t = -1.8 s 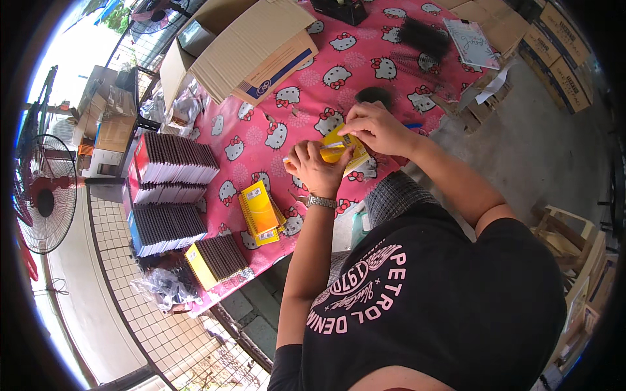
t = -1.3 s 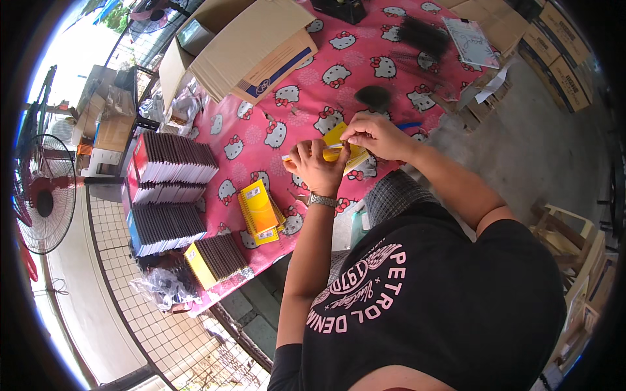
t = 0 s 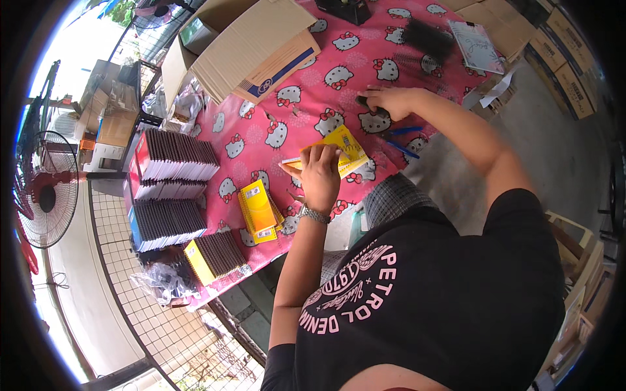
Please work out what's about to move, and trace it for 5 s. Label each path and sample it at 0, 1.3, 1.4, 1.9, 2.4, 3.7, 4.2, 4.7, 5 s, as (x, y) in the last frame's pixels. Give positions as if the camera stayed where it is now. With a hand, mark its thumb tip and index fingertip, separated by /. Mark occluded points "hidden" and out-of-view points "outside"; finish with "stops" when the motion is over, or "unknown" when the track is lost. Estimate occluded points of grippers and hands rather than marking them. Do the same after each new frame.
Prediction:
dark green rubber pad: (366, 102) (325, 133) (324, 138) (379, 97) stops
blue-handled pliers: (396, 140) (396, 140) (396, 140) (396, 140) (311, 186) (411, 136) stops
yellow notebook: (309, 159) (330, 158) (330, 158) (331, 154) (327, 145) (256, 208) stops
yellow notebook: (344, 152) (344, 152) (344, 152) (344, 152) hidden (334, 147) (323, 153) stops
black spiral coil: (340, 150) (326, 151) (325, 151) (320, 142) (318, 136) hidden hidden hidden hidden
left hand: (340, 154)/(333, 147) (311, 158)/(304, 151) (312, 157)/(304, 149) (305, 156)/(300, 149) (305, 162)/(302, 155) (332, 171)/(336, 162) (334, 153)/(328, 147) (335, 155)/(328, 150) (340, 156)/(336, 142)
right hand: (385, 111)/(374, 105) (329, 138)/(313, 143) (329, 143)/(318, 138) (378, 124)/(382, 92) (335, 185)/(326, 159) (373, 108)/(363, 102) (351, 143)/(343, 138) (343, 153)/(343, 147) (347, 152)/(344, 133)

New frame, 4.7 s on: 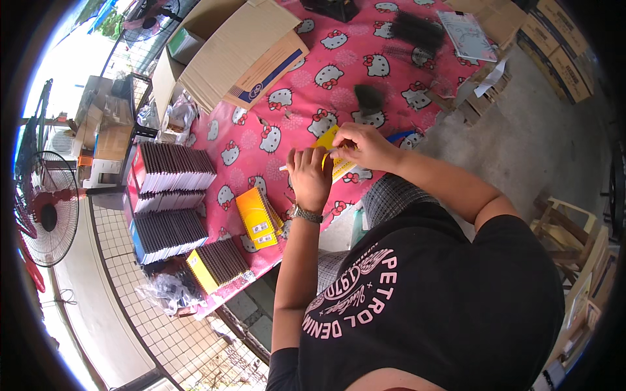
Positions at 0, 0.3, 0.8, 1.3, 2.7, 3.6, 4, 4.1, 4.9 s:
dark green rubber pad: (369, 98) (369, 98) (363, 100) (339, 130) (315, 135) (368, 100) stops
blue-handled pliers: (399, 137) (399, 137) (399, 137) (399, 137) (399, 137) (346, 171) (301, 173) (301, 172) (402, 134)
yellow notebook: (311, 162) (313, 162) (313, 156) (316, 159) (325, 158) (314, 144) (314, 137) (313, 138) (253, 207)
black spiral coil: (336, 150) (343, 148) (344, 151) (333, 150) (325, 149) (302, 130) (304, 130) (302, 131) hidden
left hand: (330, 156)/(323, 151) (335, 156)/(330, 142) (339, 153)/(331, 143) (328, 157)/(316, 151) (312, 155)/(303, 150) (296, 152)/(292, 149) (296, 156)/(295, 154) (297, 159)/(295, 154) (272, 196)/(260, 189)
right hand: (338, 153)/(337, 147) (341, 152)/(337, 133) (356, 115)/(347, 101) (346, 137)/(329, 136) (329, 139)/(315, 140) (362, 172)/(357, 147) (316, 178)/(307, 154) (316, 178)/(310, 158) (392, 72)/(400, 71)

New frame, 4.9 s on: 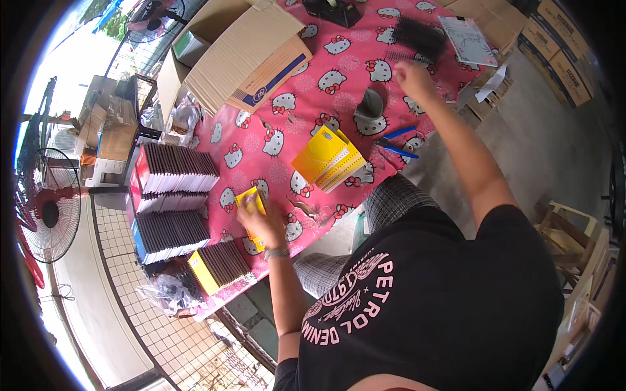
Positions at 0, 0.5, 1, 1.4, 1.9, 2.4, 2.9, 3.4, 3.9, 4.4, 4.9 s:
dark green rubber pad: (370, 106) (370, 106) (370, 106) (370, 106) (370, 106) (370, 106) (365, 112) (345, 143) (331, 135) (311, 151) (371, 101)
yellow notebook: (319, 153) (324, 156) (306, 167) (312, 167) (317, 168) (321, 167) (320, 161) (338, 160) (335, 160) (329, 163) (324, 150)
black spiral coil: (399, 59) (381, 84) (358, 117) (334, 152) (333, 153) (337, 156) (342, 160) (340, 158) (333, 156) (321, 156) (313, 142)
left hand: (272, 201)/(261, 194) (338, 187)/(339, 174) (325, 157)/(321, 149) (330, 159)/(323, 144) (326, 156)/(324, 152) (328, 162)/(324, 151) (325, 164)/(317, 156) (334, 164)/(320, 156) (327, 162)/(313, 152) (312, 162)/(299, 154) (296, 160)/(298, 157)
right hand: (389, 78)/(398, 76) (371, 105)/(368, 99) (339, 154)/(334, 146) (340, 150)/(333, 144) (337, 154)/(331, 147) (334, 157)/(329, 140) (359, 123)/(355, 103) (349, 149)/(335, 142) (342, 149)/(330, 143) (322, 155)/(313, 151) (377, 152)/(380, 125)

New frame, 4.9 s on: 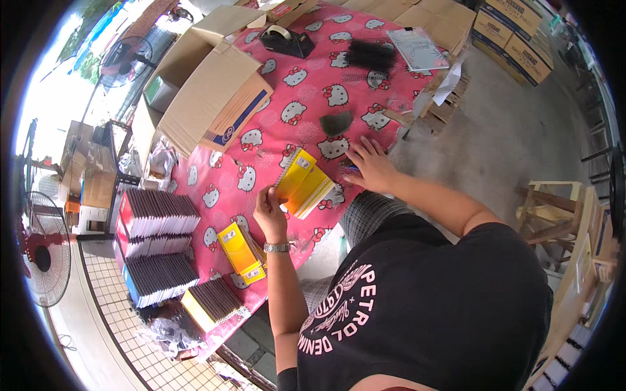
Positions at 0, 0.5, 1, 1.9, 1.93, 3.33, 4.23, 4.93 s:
dark green rubber pad: (335, 123) (335, 123) (335, 123) (335, 123) (335, 123) (335, 123) (335, 123) (308, 173)
blue-handled pliers: (351, 168) (296, 200) (292, 199) (354, 169) stops
yellow notebook: (294, 174) (296, 174) (294, 173) (232, 248) stops
yellow notebook: (307, 190) (307, 190) (307, 190) (307, 190) (307, 190) (297, 189) stops
black spiral coil: hidden hidden hidden (354, 79) (354, 79) (316, 176) (315, 173) (314, 182)
left hand: (272, 188)/(273, 185) (283, 189)/(283, 183) (281, 193)/(278, 184) (242, 228)/(230, 217) (246, 223)/(233, 212) (303, 185)/(299, 181) (313, 181)/(306, 174) (307, 190)/(294, 182)
right hand: (348, 171)/(347, 145) (306, 207)/(297, 184) (299, 207)/(289, 186) (349, 99)/(352, 95) (354, 87)/(356, 83) (317, 174)/(308, 174) (315, 181)/(309, 164) (314, 178)/(294, 176)

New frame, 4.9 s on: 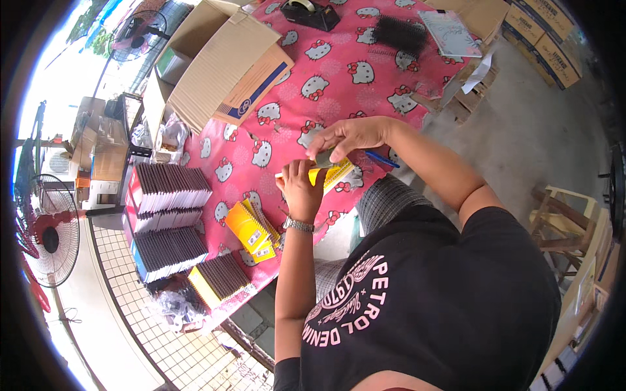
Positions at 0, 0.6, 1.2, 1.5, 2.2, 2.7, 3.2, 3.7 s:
dark green rubber pad: (326, 157) (318, 148) (299, 147) (345, 106) (354, 106) stops
blue-handled pliers: (379, 158) (379, 158) (379, 158) (379, 158) (302, 196) (342, 154) (377, 142) (377, 142)
yellow notebook: (309, 176) (315, 175) (316, 170) (319, 163) (313, 157) (261, 182) (246, 226) (250, 221)
black spiral coil: (331, 166) (314, 163) (308, 159) (304, 152) (295, 156) (242, 186) hidden hidden
left hand: (323, 172)/(310, 162) (300, 174)/(291, 167) (299, 167)/(290, 161) (293, 165)/(288, 162) (290, 180)/(290, 175) (253, 209)/(248, 204) (237, 230)/(226, 229) (240, 219)/(249, 218)
right hand: (332, 162)/(310, 158) (321, 154)/(302, 149) (305, 148)/(289, 146) (344, 116)/(339, 92) (312, 201)/(302, 177) (342, 165)/(339, 145) (283, 199)/(276, 184) (257, 215)/(261, 212)

